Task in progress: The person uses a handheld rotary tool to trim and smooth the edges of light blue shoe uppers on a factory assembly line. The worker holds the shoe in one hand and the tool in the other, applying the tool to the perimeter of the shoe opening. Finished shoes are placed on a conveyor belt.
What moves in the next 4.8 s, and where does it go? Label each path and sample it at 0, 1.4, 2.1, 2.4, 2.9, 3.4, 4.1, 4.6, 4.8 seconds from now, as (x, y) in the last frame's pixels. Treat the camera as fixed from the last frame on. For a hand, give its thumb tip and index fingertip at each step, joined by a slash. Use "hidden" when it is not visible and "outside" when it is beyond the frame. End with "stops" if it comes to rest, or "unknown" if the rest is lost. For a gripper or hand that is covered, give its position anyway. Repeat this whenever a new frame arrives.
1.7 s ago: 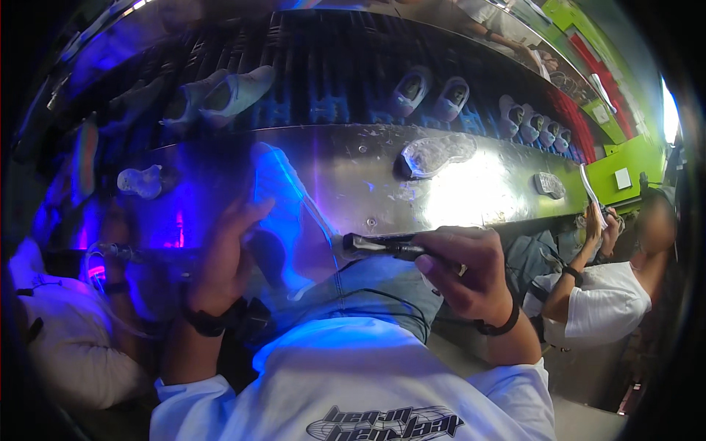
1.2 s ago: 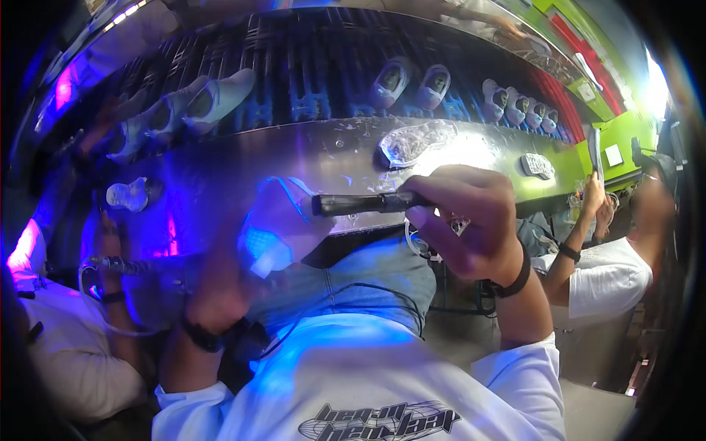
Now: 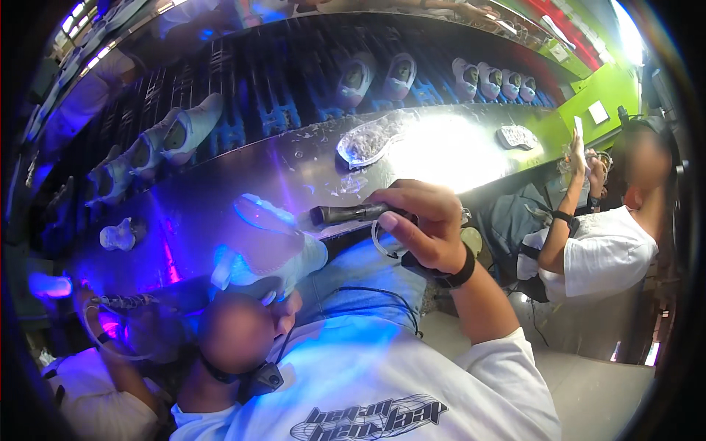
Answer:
black handheld brush tool: (353, 213) (479, 180) (475, 202) (456, 206) (377, 225) (300, 226) (287, 264) (290, 277) (294, 284)
light blue shoe upper: (268, 248) (494, 100) (450, 63) (434, 72) stops
light blue shoe upper: (354, 80) (354, 80) (354, 80) (345, 77) (221, 158) (240, 265) (247, 289) stops
left hand: (241, 259)/(279, 274) (408, 104)/(405, 91) (423, 69)/(411, 72) (360, 68)/(354, 66) (225, 165)/(211, 132) (259, 275)/(232, 240) (266, 295)/(236, 274) (263, 293)/(236, 274) (265, 289)/(236, 267)
right hand: (382, 222)/(374, 201) (483, 205)/(472, 197) (477, 216)/(469, 217) (458, 228)/(452, 221) (387, 255)/(386, 240) (316, 240)/(319, 250) (303, 266)/(305, 265) (305, 282)/(313, 290) (310, 292)/(315, 297)

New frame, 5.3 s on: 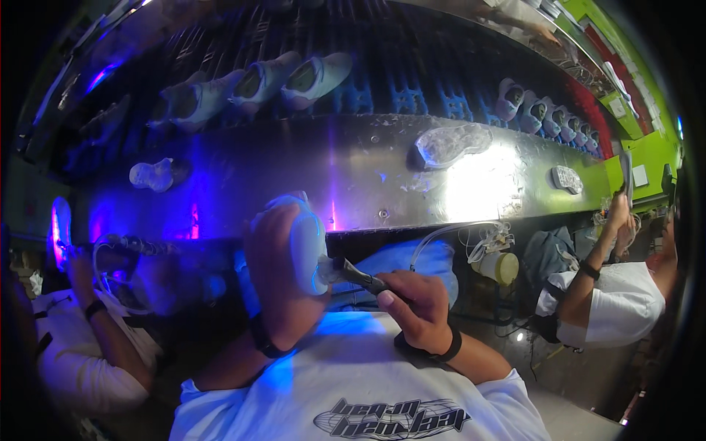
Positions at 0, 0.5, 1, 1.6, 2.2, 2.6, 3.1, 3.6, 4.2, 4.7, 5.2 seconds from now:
black handheld brush tool: (364, 280) (384, 240) (343, 202) (338, 215) (364, 215) (379, 221) (394, 274) (428, 246) (438, 219) (433, 219) (452, 192)
light blue shoe upper: (303, 245) (321, 210) (295, 171) (282, 165) (302, 251) (326, 268) (307, 240) (334, 233) (345, 236) (346, 233) (341, 244)
left hand: (322, 251)/(308, 211) (321, 231)/(317, 179) (308, 221)/(300, 177) (285, 217)/(269, 161) (309, 269)/(282, 186) (319, 287)/(303, 200) (291, 242)/(286, 197) (290, 207)/(299, 198) (308, 257)/(323, 234) (309, 249)/(330, 269) (315, 256)/(339, 263)
right hand: (381, 295)/(374, 282) (412, 252)/(411, 229) (363, 217)/(356, 199) (353, 229)/(353, 218) (387, 238)/(387, 225) (405, 242)/(405, 225) (420, 286)/(416, 271) (466, 266)/(464, 244) (482, 235)/(481, 207) (462, 231)/(457, 208) (443, 253)/(457, 203)

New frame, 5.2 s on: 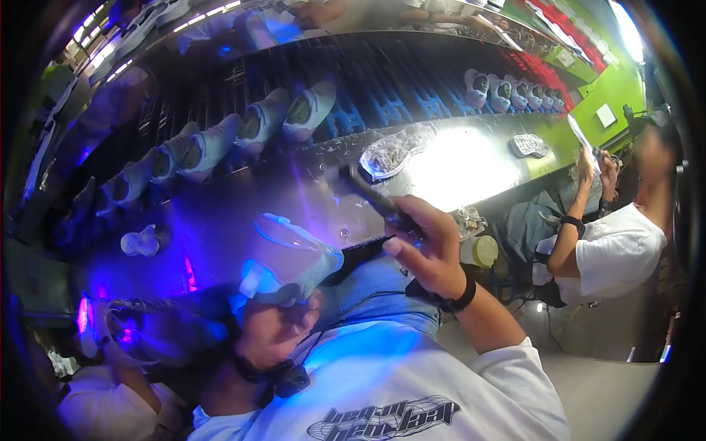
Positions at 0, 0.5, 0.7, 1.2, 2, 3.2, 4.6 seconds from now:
black handheld brush tool: (375, 198) (327, 185) (333, 191) (333, 233) (483, 207) (452, 233) (356, 225)
light blue shoe upper: (287, 262) (292, 266) (288, 268) (303, 264) (427, 81) (340, 106) (340, 106)
light blue shoe upper: (309, 110) (309, 110) (309, 110) (309, 110) hidden (282, 122) (212, 240)
left hand: (278, 277)/(300, 279) (281, 278)/(305, 274) (268, 272)/(303, 271) (247, 266)/(308, 254) (420, 87)/(414, 67) (283, 121)/(274, 111) (239, 268)/(202, 228)
right hand: (378, 253)/(385, 206) (303, 269)/(348, 192) (330, 247)/(350, 200) (364, 276)/(369, 241) (509, 225)/(471, 214) (474, 259)/(453, 246) (357, 249)/(365, 231)

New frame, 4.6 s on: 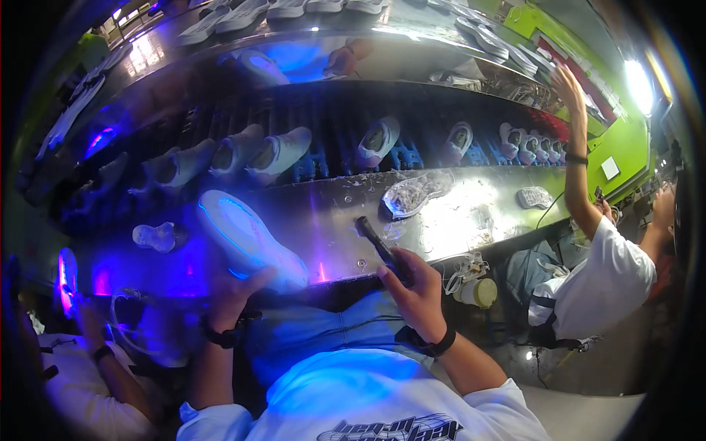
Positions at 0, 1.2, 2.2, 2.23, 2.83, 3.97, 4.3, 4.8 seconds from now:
black handheld brush tool: (382, 249) (317, 272) (313, 277) (313, 277) (325, 314) (325, 253) (308, 250) (311, 263)
light blue shoe upper: (252, 240) (268, 303) (270, 305) (270, 305) (273, 302) (279, 240) (265, 230) (259, 225)
left hand: (270, 272)/(238, 229) (288, 317)/(279, 299) (288, 319)/(272, 301) (288, 318)/(272, 301) (292, 310)/(275, 283) (289, 267)/(282, 226) (282, 266)/(280, 236) (270, 261)/(264, 228)
right hand: (381, 270)/(388, 256) (332, 280)/(332, 281) (330, 291)/(331, 287) (329, 289)/(331, 285) (343, 322)/(341, 318) (348, 262)/(342, 248) (324, 260)/(319, 248) (325, 274)/(323, 265)

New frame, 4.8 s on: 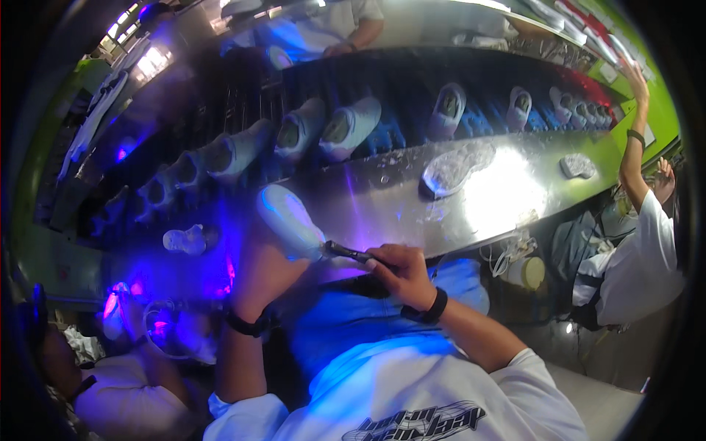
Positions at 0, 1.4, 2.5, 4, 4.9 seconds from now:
black handheld brush tool: (353, 254) (399, 286) (422, 278) (430, 259) (460, 250)
light blue shoe upper: (291, 223) (336, 285) (340, 278) (349, 279) (361, 275)
left hand: (309, 257)/(298, 223) (327, 303)/(311, 247) (316, 277)/(313, 250) (339, 293)/(363, 303) (338, 276)/(377, 286)
right hand: (368, 265)/(366, 255) (423, 295)/(419, 281) (467, 282)/(461, 264) (458, 264)/(451, 247) (483, 259)/(481, 242)

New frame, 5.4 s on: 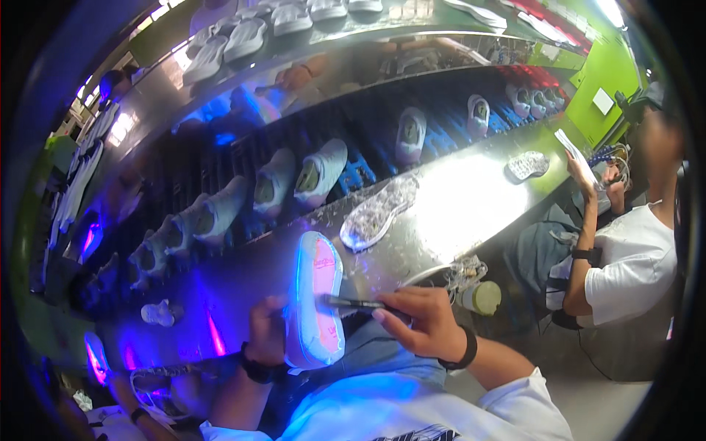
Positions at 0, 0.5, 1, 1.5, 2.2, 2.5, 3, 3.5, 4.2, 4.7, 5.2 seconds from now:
black handheld brush tool: (353, 303) (429, 265) (427, 274) (401, 299) (314, 324) (301, 322) (308, 357) (304, 366) (325, 384) (306, 344) (280, 322)
light blue shoe upper: (316, 300) (367, 147) (376, 153) stops
light blue shoe upper: (320, 173) (301, 172) (283, 170) (269, 201) (276, 338) (300, 363) (302, 371) (299, 373) (306, 348) (310, 320) (270, 302)
left hand: (279, 297)/(300, 284) (372, 150)/(358, 126) (304, 163)/(293, 146) (243, 209)/(246, 201) (270, 363)/(245, 336) (283, 382)/(256, 363) (285, 387)/(254, 373) (285, 386)/(253, 370) (287, 365)/(257, 343) (271, 346)/(248, 318) (263, 341)/(241, 307)
right hand: (381, 308)/(383, 298) (431, 294)/(423, 283) (429, 301)/(422, 290) (409, 332)/(401, 317) (331, 339)/(335, 334) (317, 335)/(321, 330) (317, 362)/(319, 357) (319, 374)/(323, 374) (341, 393)/(336, 380) (333, 348)/(321, 331) (296, 331)/(289, 318)

